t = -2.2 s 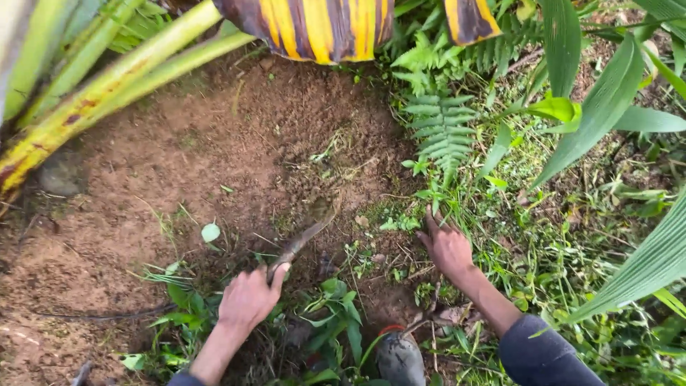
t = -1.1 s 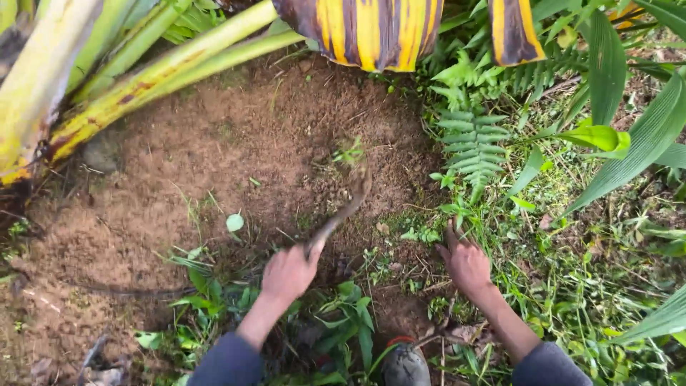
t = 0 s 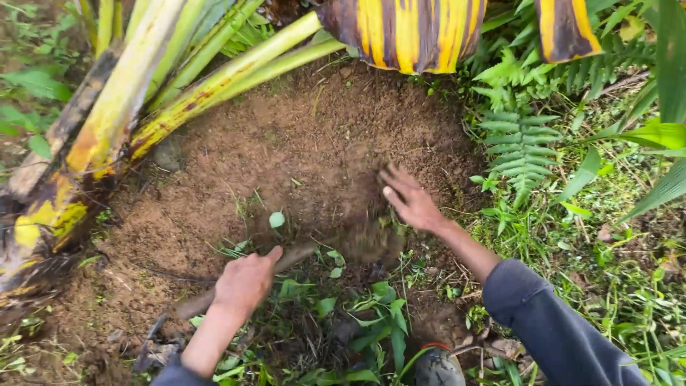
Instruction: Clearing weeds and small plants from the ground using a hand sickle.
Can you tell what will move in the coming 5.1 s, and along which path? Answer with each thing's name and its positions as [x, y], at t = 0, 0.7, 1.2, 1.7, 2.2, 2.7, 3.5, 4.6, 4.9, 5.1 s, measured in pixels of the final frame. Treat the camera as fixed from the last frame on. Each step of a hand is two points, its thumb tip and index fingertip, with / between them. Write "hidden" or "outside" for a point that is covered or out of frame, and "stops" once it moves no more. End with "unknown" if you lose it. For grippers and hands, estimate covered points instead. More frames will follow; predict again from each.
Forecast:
hand sickle with wooden handle: [292, 257] [294, 269] [289, 265] [323, 247] [322, 242] [324, 254] [312, 254] [256, 273] [245, 207] [258, 180]
pile of cut green weeds: [311, 327] [311, 327] [311, 327] [311, 327] [311, 327] [311, 327] [311, 327] [308, 337] [302, 340] [302, 340]
left hand: [271, 267]/[275, 261] [286, 286]/[277, 277] [277, 282]/[267, 271] [312, 254]/[298, 261] [309, 253]/[295, 269] [318, 263]/[301, 279] [303, 270]/[285, 281] [235, 297]/[235, 291] [240, 229]/[231, 218] [251, 199]/[238, 181]
right hand: [383, 190]/[379, 173] [399, 213]/[394, 206] [359, 301]/[359, 264] [379, 296]/[371, 273] [379, 289]/[376, 269] [373, 283]/[376, 274] [396, 269]/[397, 265] [358, 256]/[356, 252] [347, 258]/[346, 239] [345, 252]/[345, 235]

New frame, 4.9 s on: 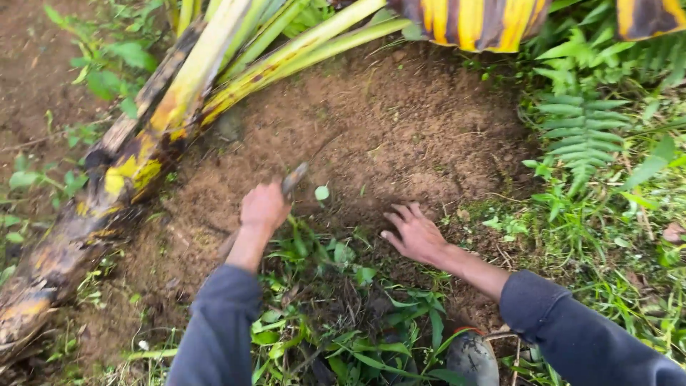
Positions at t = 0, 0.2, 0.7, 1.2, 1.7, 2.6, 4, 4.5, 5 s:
hand sickle with wooden handle: [294, 178] [307, 154] [314, 236] [284, 244] [278, 258] [286, 180] [352, 202] [360, 164] [361, 147]
left hand: [288, 197]/[280, 187] [300, 171]/[290, 153] [287, 246]/[301, 234] [261, 259]/[270, 249] [254, 280]/[260, 272] [288, 201]/[277, 195] [351, 212]/[342, 226] [357, 176]/[354, 196] [359, 153]/[356, 179]
right hand: [386, 235]/[386, 217] [385, 228]/[386, 213] [382, 263]/[388, 240] [389, 265]/[387, 244] [391, 265]/[389, 244] [384, 282]/[374, 259] [404, 276]/[381, 255] stops

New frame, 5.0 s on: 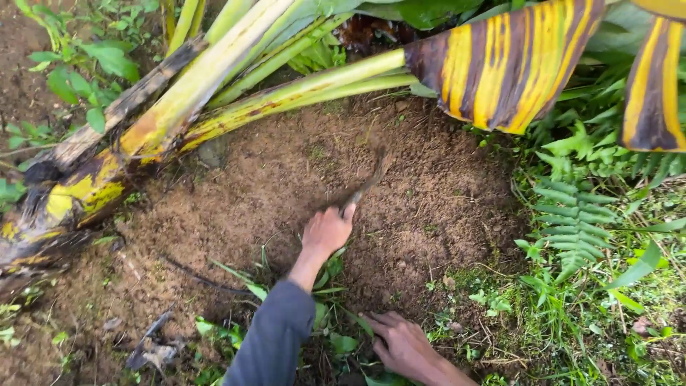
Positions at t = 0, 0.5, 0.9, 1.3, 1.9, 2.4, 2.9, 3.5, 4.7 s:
hand sickle with wooden handle: [355, 198] [314, 226] [318, 232] [268, 242] [253, 299] [192, 367] [242, 302] [399, 328] [442, 331]
pile of cut green weeds: [324, 343] [324, 343] [324, 343] [324, 343] [324, 343] [324, 343] [313, 361] outside outside
left hand: [352, 205]/[345, 231] [311, 240]/[301, 261] [318, 248]/[319, 268] [246, 261]/[240, 257] [225, 325]/[240, 307] outside [231, 351]/[206, 333] [385, 352]/[370, 338] [435, 344]/[417, 335]
right hand: [385, 341]/[362, 315] [385, 341]/[363, 316] [384, 342]/[365, 316] [380, 339]/[365, 317] [374, 250]/[374, 238] [341, 187]/[335, 184] [303, 332]/[315, 302] [543, 299]/[540, 262] [564, 309]/[589, 292]

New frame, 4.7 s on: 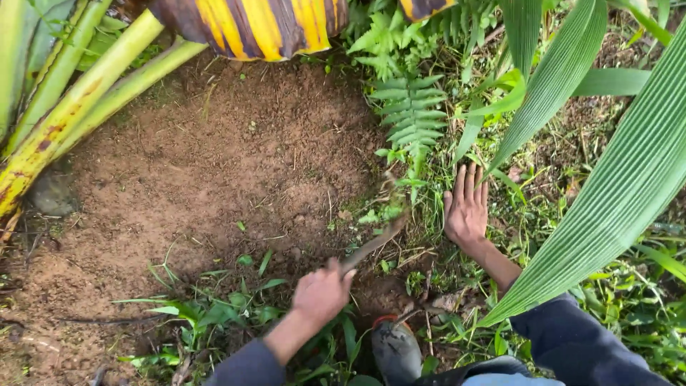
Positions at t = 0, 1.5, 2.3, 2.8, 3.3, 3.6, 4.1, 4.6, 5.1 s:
hand sickle with wooden handle: [356, 257] [274, 259] [256, 209] [288, 213] [243, 162] [281, 164] [185, 290] [208, 283] [202, 336]
left hand: [350, 272]/[339, 271] [270, 276]/[253, 269] [248, 223]/[230, 225] [249, 231]/[283, 201] [231, 188]/[237, 154] [256, 188]/[276, 163] [148, 325]/[173, 286] [200, 326]/[206, 298] [189, 384]/outside
right hand: [447, 191]/[464, 166] [446, 192]/[463, 168] [350, 217]/[359, 195] [334, 279]/[336, 279] [303, 303]/[299, 268] [331, 283]/[332, 277] [294, 269]/[291, 257] [300, 307]/[295, 295] [261, 292]/[258, 259]

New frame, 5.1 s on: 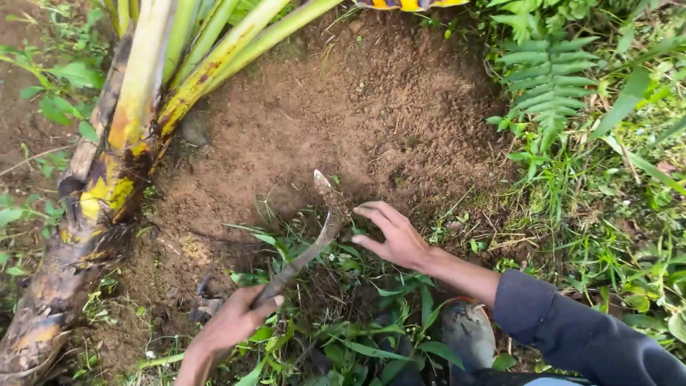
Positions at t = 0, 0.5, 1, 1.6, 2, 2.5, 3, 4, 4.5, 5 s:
hand sickle with wooden handle: [294, 268] [306, 288] [306, 318] [382, 219] [491, 209] [456, 214] [412, 204] [440, 221] [451, 232] [452, 230]
left hand: [280, 305]/[267, 316] [280, 337]/[282, 332] [265, 362]/[277, 351] [362, 232]/[351, 220] [487, 217]/[467, 201] [451, 220]/[429, 215] [411, 214]/[392, 203] [439, 227]/[421, 217] [450, 238]/[434, 225] [448, 234]/[433, 219]
right hand: [354, 239]/[353, 210] [345, 258]/[345, 245] [350, 240]/[353, 227] [425, 282]/[422, 267] [568, 241]/[573, 240] [587, 230]/[598, 223] [576, 243]/[589, 231] [614, 253]/[635, 222] [601, 254]/[618, 216] [593, 252]/[608, 215]

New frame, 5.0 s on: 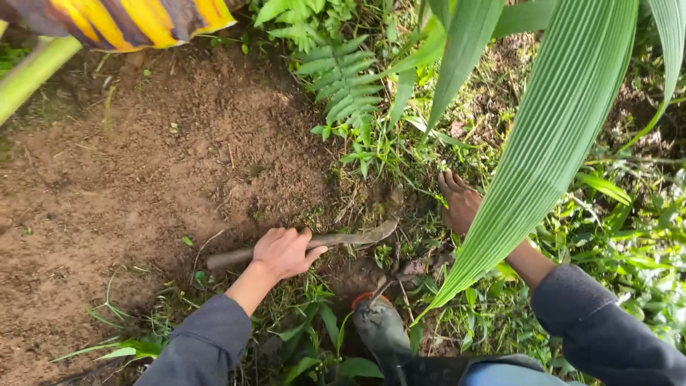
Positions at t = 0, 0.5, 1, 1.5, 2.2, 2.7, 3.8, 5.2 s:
hand sickle with wooden handle: [326, 240] [284, 240] [249, 254] [239, 264] [271, 256] [213, 262] [196, 213] [215, 278]
left hand: [322, 249]/[306, 236] [285, 250]/[267, 241] [246, 264]/[231, 252] [238, 274]/[223, 258] [271, 264]/[254, 253] [212, 272]/[198, 261] [186, 239]/[179, 227] [211, 316]/[197, 309]
right hand: [439, 208]/[438, 173] [440, 210]/[440, 175] [434, 214]/[438, 178] [432, 213]/[437, 179] [436, 218]/[436, 179] [433, 214]/[437, 178] [337, 204]/[327, 189] [342, 195]/[334, 187]

